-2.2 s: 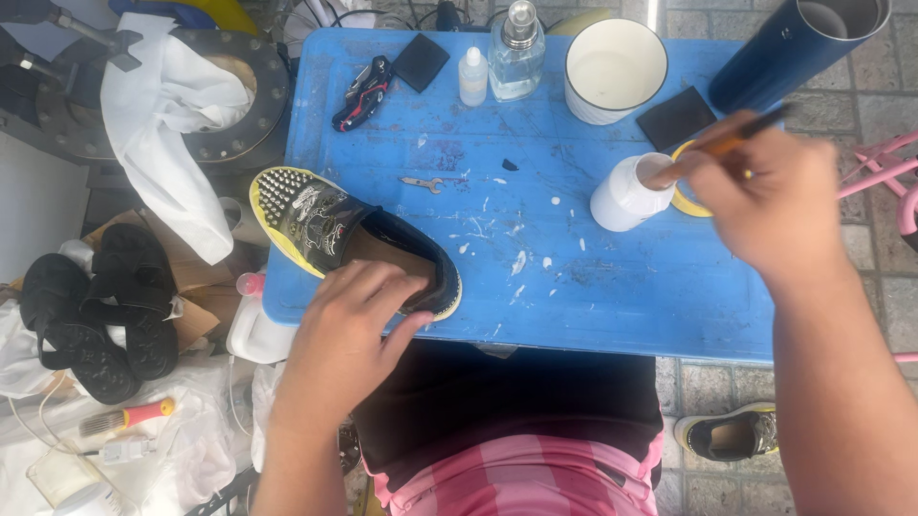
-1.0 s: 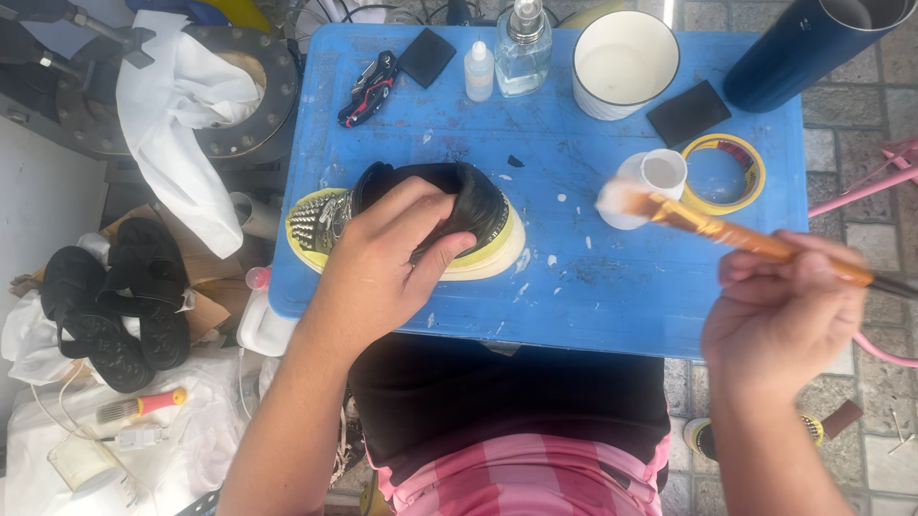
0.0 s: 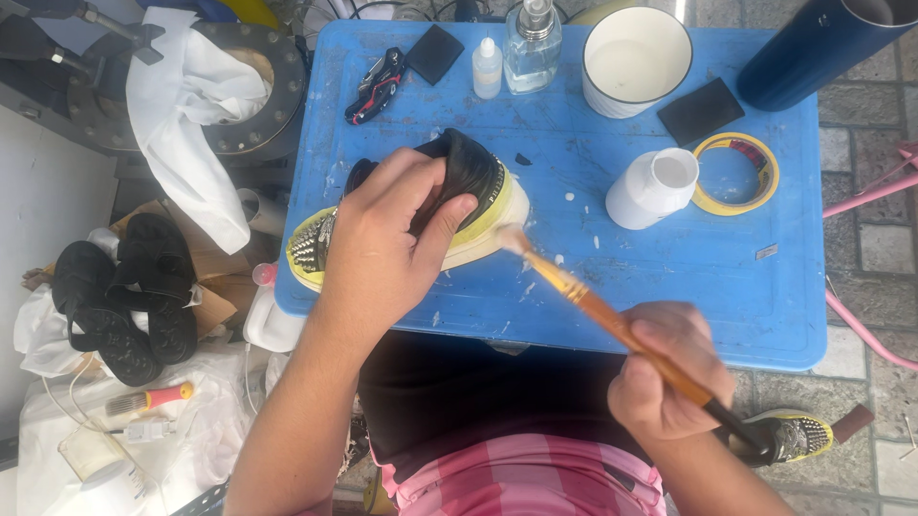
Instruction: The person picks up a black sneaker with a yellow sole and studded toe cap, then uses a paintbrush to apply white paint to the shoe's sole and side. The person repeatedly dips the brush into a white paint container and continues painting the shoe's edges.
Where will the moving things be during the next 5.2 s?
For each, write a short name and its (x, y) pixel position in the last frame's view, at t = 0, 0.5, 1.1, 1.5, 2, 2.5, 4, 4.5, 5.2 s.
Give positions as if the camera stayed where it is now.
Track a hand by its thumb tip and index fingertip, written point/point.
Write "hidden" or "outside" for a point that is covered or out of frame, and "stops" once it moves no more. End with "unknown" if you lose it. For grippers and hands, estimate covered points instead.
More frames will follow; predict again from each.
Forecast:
black studded sneaker with yellow-taped sole: (409, 215) (400, 225) (397, 240) (392, 249) (395, 252) (403, 247) (403, 240) (431, 267) (428, 266)
orange-handled paintbrush: (631, 335) (609, 325) (553, 330) (810, 238) (811, 172) (710, 142) (800, 214) (664, 247) (596, 315)
left hand: (473, 201)/(459, 170) (469, 197)/(443, 184) (465, 178)/(436, 180) (484, 194)/(459, 185) (494, 202)/(471, 192) (451, 263)/(422, 226) (416, 226)/(406, 217) (446, 238)/(443, 227) (443, 230)/(440, 218)
right hand: (643, 355)/(659, 328) (611, 351)/(632, 324) (561, 350)/(575, 326) (874, 287)/(853, 255) (820, 167)/(818, 170) (666, 153)/(684, 152) (859, 233)/(823, 246) (707, 256)/(685, 250) (604, 326)/(615, 301)

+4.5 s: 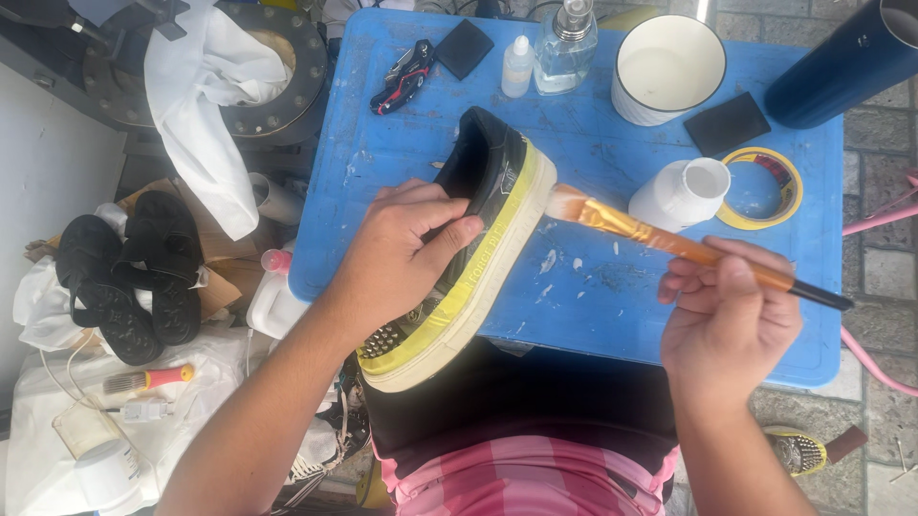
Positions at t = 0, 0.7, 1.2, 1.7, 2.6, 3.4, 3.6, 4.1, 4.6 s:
black studded sneaker with yellow-taped sole: (459, 254) (456, 252) (452, 240) (447, 239) (434, 234) (429, 219) (425, 220) (429, 229) (443, 235)
orange-handled paintbrush: (696, 251) (625, 313) (616, 348) (622, 315) (847, 243) (815, 150) (757, 127) (812, 160) (850, 207)
left hand: (478, 224)/(474, 214) (475, 217)/(471, 204) (473, 200)/(469, 189) (464, 197)/(464, 185) (465, 208)/(457, 198) (471, 234)/(454, 195) (456, 242)/(453, 202) (482, 233)/(455, 210) (477, 195)/(445, 198)
right hand: (741, 263)/(718, 255) (633, 325)/(645, 301) (627, 359)/(633, 332) (625, 336)/(639, 312) outside/(891, 279) (811, 139)/(807, 141) (735, 140)/(744, 131) (788, 158)/(778, 157) (914, 224)/(870, 240)

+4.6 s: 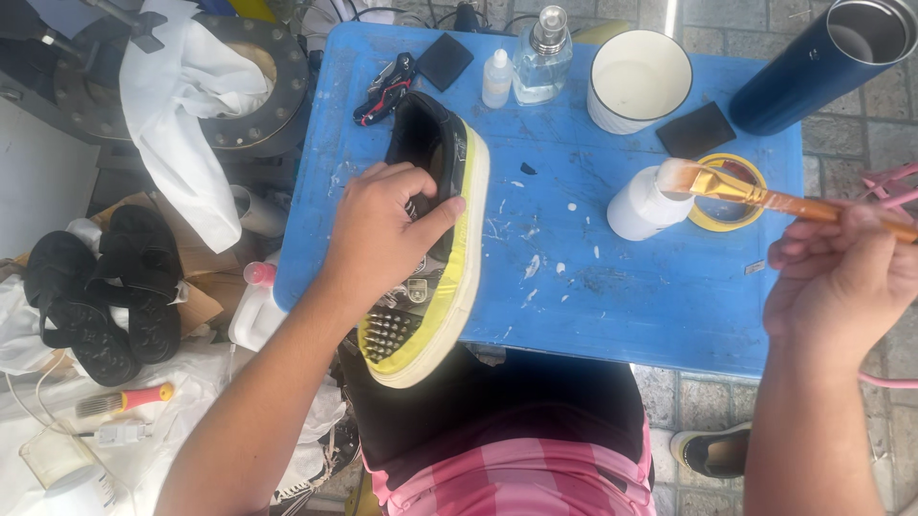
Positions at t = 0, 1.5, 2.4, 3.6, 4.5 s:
black studded sneaker with yellow-taped sole: (427, 244) (449, 229) (427, 203) (419, 197) (367, 230)
orange-handled paintbrush: (803, 208) (622, 279) (609, 321) (573, 375) (800, 204)
left hand: (459, 204)/(428, 208) (484, 187)/(448, 196) (463, 166)/(430, 177) (436, 152)/(415, 165) (396, 182)/(362, 193)
right hand: (859, 222)/(822, 237) (633, 294)/(633, 278) (617, 341)/(621, 318) (580, 391)/(586, 360) (831, 216)/(817, 210)

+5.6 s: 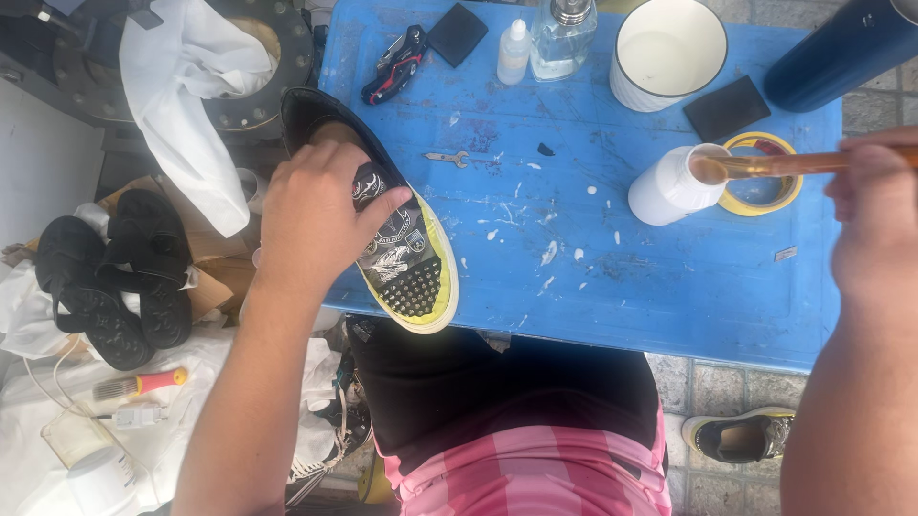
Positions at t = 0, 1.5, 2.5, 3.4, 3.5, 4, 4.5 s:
black studded sneaker with yellow-taped sole: (376, 212) (440, 203) (425, 200) stops
orange-handled paintbrush: (818, 163) (693, 266) (677, 312) (664, 346) (680, 344) (701, 327) (703, 334)
left hand: (405, 197)/(363, 176) (446, 154)/(424, 164) (429, 156)/(407, 165) (421, 150)/(399, 163) (422, 149)/(396, 163) (422, 148)/(401, 161) (426, 149)/(404, 159)
right hand: (874, 168)/(843, 168) (740, 276)/(717, 268) (708, 318)/(693, 300) (690, 359)/(681, 331) (707, 362)/(699, 333) (726, 344)/(717, 315) (718, 351)/(711, 323)

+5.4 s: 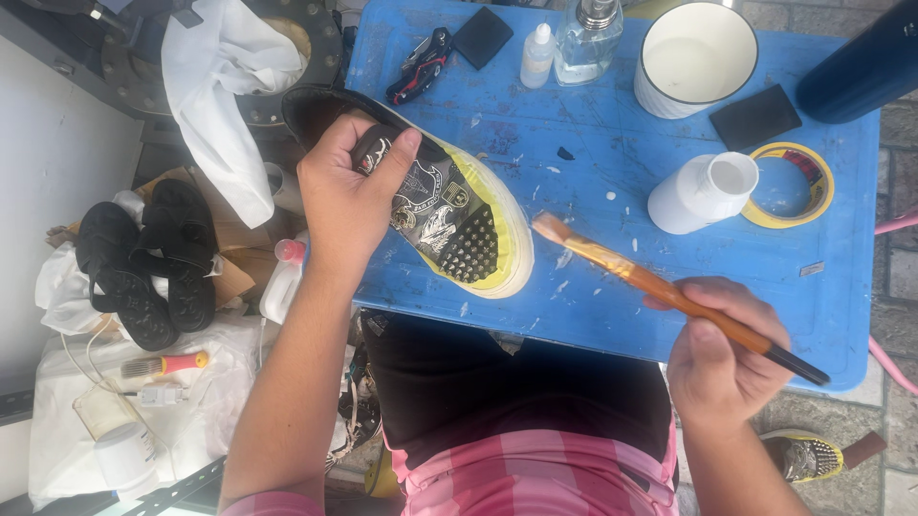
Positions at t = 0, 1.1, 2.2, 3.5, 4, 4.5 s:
black studded sneaker with yellow-taped sole: (417, 193) (377, 209) (381, 202) (435, 220) (425, 222) (423, 232)
orange-handled paintbrush: (677, 297) (876, 218) (859, 177) (733, 275) (721, 306) (678, 330)
left hand: (412, 133)/(391, 155) (382, 160)/(352, 174) (383, 176)/(342, 204) (423, 190)/(395, 222) (414, 192)/(383, 231) (414, 200)/(379, 250)
right hand: (705, 329)/(702, 302) outside/(912, 246) outside/(896, 190) (766, 286)/(754, 272) (746, 324)/(736, 304) (688, 348)/(695, 325)

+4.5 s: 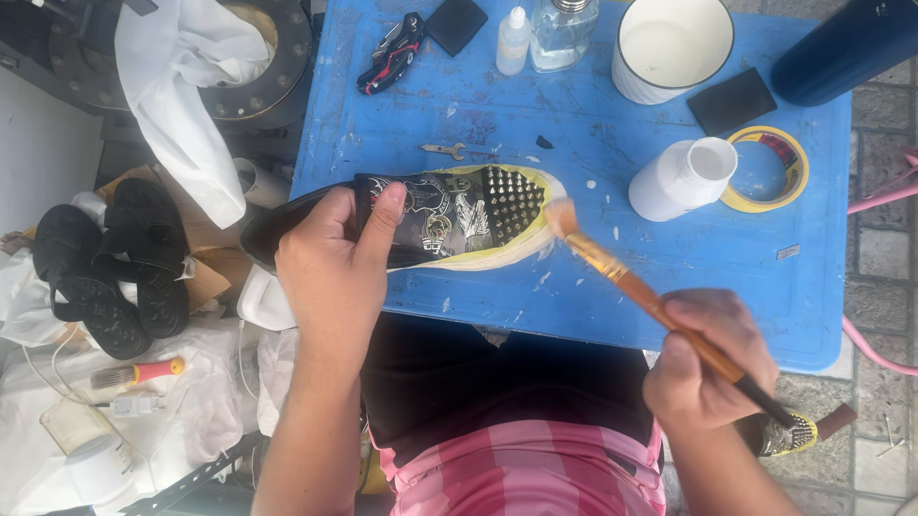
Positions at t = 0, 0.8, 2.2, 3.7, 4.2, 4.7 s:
black studded sneaker with yellow-taped sole: (409, 222) (397, 221) (381, 208) (365, 185) (355, 175) (389, 197)
orange-handled paintbrush: (668, 315) (607, 350) (710, 306) hidden hidden (800, 185)
left hand: (398, 189)/(364, 243) (381, 188)/(353, 242) (355, 180)/(333, 218) (342, 202)/(337, 202) (314, 196)/(321, 196) (352, 209)/(359, 216)
right hand: (679, 333)/(684, 310) (601, 362)/(614, 346) (745, 337)/(740, 313) unknown

